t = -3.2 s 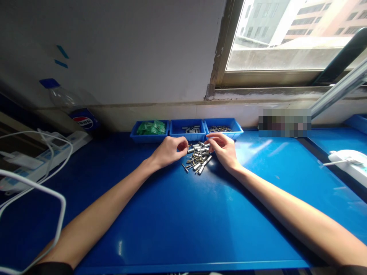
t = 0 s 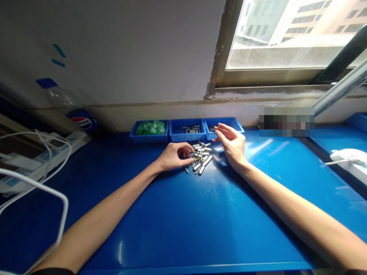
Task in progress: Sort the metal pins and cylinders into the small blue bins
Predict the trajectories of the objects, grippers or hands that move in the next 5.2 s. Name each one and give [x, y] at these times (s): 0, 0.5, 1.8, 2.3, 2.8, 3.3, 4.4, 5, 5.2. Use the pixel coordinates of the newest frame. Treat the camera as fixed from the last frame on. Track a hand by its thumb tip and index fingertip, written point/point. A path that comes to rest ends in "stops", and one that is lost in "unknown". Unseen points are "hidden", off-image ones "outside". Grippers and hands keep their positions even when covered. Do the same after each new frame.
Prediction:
thin metal pin: hidden [191, 153] [193, 149] [211, 132] hidden hidden hidden hidden hidden
thin metal pin: hidden hidden hidden hidden hidden hidden [185, 154] [195, 147] [198, 146]
left hand: [195, 161]/[194, 154] [194, 156]/[191, 150] [192, 153]/[187, 146] [193, 157]/[193, 151] [190, 155]/[191, 149] [189, 154]/[191, 148] [179, 156]/[185, 154] [193, 150]/[193, 148] [191, 151]/[193, 149]
right hand: [216, 131]/[218, 126] [210, 137]/[209, 135] [196, 153]/[194, 147] [212, 136]/[212, 131] [211, 139]/[211, 129] [209, 140]/[209, 132] [207, 142]/[206, 137] [199, 151]/[198, 148] [201, 148]/[199, 146]

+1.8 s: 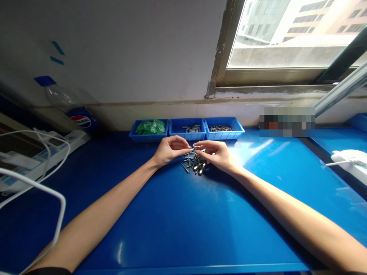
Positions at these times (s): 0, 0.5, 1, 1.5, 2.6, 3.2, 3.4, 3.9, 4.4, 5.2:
thin metal pin: [193, 149] [212, 131] hidden hidden hidden hidden hidden hidden hidden hidden
thin metal pin: hidden hidden hidden hidden [185, 153] [195, 147] [198, 146] hidden hidden hidden
thin metal pin: hidden hidden hidden hidden hidden hidden hidden [187, 152] [191, 143] [196, 147]
left hand: [192, 153]/[187, 145] [192, 157]/[193, 150] [189, 155]/[191, 149] [189, 153]/[191, 148] [179, 155]/[185, 154] [192, 149]/[193, 148] [191, 151]/[193, 149] [184, 154]/[190, 153] [190, 146]/[190, 143] [195, 150]/[195, 147]
right hand: [196, 153]/[194, 147] [212, 136]/[212, 130] [211, 138]/[212, 129] [209, 139]/[210, 131] [207, 141]/[206, 136] [199, 151]/[197, 148] [201, 147]/[199, 146] [214, 134]/[215, 127] [203, 145]/[202, 140] [199, 152]/[197, 148]

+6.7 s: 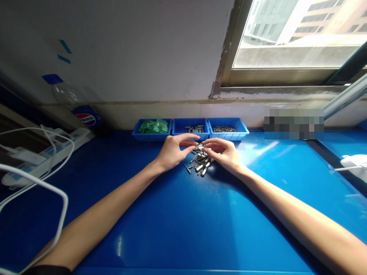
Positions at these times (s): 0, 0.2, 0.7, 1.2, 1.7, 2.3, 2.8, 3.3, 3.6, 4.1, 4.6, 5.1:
thin metal pin: [198, 145] [198, 150] [210, 136] hidden hidden hidden hidden hidden hidden hidden hidden hidden
thin metal pin: hidden hidden hidden hidden [195, 145] [199, 149] [214, 132] hidden hidden hidden hidden hidden
dark metal pin with head: [188, 169] [188, 169] [188, 169] [188, 169] [188, 169] [188, 169] [191, 160] [193, 152] [195, 147] [199, 149] [217, 130] hidden
left hand: [197, 148]/[200, 139] [196, 152]/[197, 137] [193, 152]/[194, 151] [191, 155]/[191, 157] [196, 146]/[197, 147] [200, 152]/[195, 148] [192, 175]/[191, 165] [189, 164]/[186, 165] [194, 148]/[196, 148] [198, 151]/[194, 149] [192, 160]/[194, 155] [189, 150]/[192, 149]
right hand: [202, 150]/[202, 145] [201, 154]/[199, 148] [211, 139]/[211, 136] [215, 138]/[216, 130] [210, 143]/[208, 138] [202, 151]/[203, 150] [214, 136]/[214, 130] [210, 140]/[211, 134] [208, 143]/[208, 139] [202, 152]/[200, 147] [218, 134]/[217, 128] [212, 139]/[210, 136]

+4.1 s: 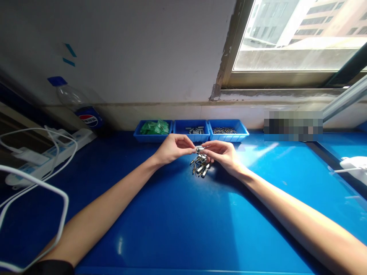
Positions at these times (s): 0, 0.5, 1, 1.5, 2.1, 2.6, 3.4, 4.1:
dark metal pin with head: [200, 150] [217, 131] hidden hidden hidden hidden hidden hidden
thin metal pin: hidden hidden [191, 148] [199, 149] [203, 145] hidden hidden hidden
left hand: [199, 153]/[195, 150] [193, 161]/[194, 156] [190, 151]/[193, 150] [198, 149]/[196, 144] [198, 154]/[197, 147] [197, 161]/[198, 157] [197, 150]/[196, 144] [200, 148]/[197, 146]
right hand: [203, 153]/[201, 148] [218, 135]/[218, 130] [213, 141]/[211, 138] [203, 152]/[202, 147] [206, 146]/[206, 145] [213, 139]/[213, 137] [208, 145]/[207, 142] [202, 153]/[201, 150]

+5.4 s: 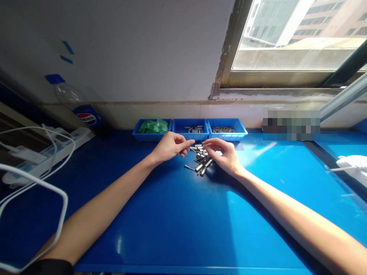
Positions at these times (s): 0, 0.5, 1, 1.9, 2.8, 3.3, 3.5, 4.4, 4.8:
thin metal pin: [197, 141] [198, 145] [207, 142] hidden hidden hidden hidden hidden hidden
slim silver pin: [190, 168] [190, 168] [190, 168] [196, 143] [208, 140] hidden hidden hidden hidden
left hand: [198, 143]/[188, 152] [201, 143]/[192, 148] [199, 160]/[192, 157] [197, 146]/[193, 144] [198, 151]/[195, 151] [197, 157]/[199, 155] [196, 155]/[198, 155] [195, 155]/[199, 150] [194, 154]/[198, 154]
right hand: [206, 149]/[203, 145] [202, 153]/[200, 145] [208, 142]/[209, 141] [207, 147]/[205, 140] [209, 141]/[209, 141] [215, 137]/[215, 133] [214, 137]/[214, 134] stops

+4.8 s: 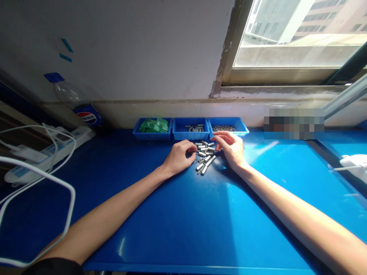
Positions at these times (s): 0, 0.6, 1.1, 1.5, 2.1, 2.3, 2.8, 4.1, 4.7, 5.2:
thin metal pin: [196, 153] [196, 144] [199, 150] [210, 138] [209, 136] hidden hidden hidden hidden hidden
thin metal pin: hidden hidden hidden hidden hidden [197, 156] [194, 150] [217, 132] hidden hidden
left hand: [195, 153]/[198, 153] [197, 145]/[193, 145] [199, 153]/[196, 150] [195, 150]/[194, 148] [196, 152]/[200, 150] [194, 155]/[198, 155] [195, 151]/[194, 150] [195, 151]/[198, 149] [197, 154]/[196, 154] [198, 154]/[196, 155]
right hand: [214, 137]/[213, 135] [210, 143]/[207, 139] [201, 153]/[201, 150] [210, 139]/[210, 137] [212, 138]/[211, 135] [217, 135]/[221, 125] [216, 137]/[217, 131] [218, 134]/[218, 129] [215, 138]/[214, 132] [215, 139]/[213, 134]

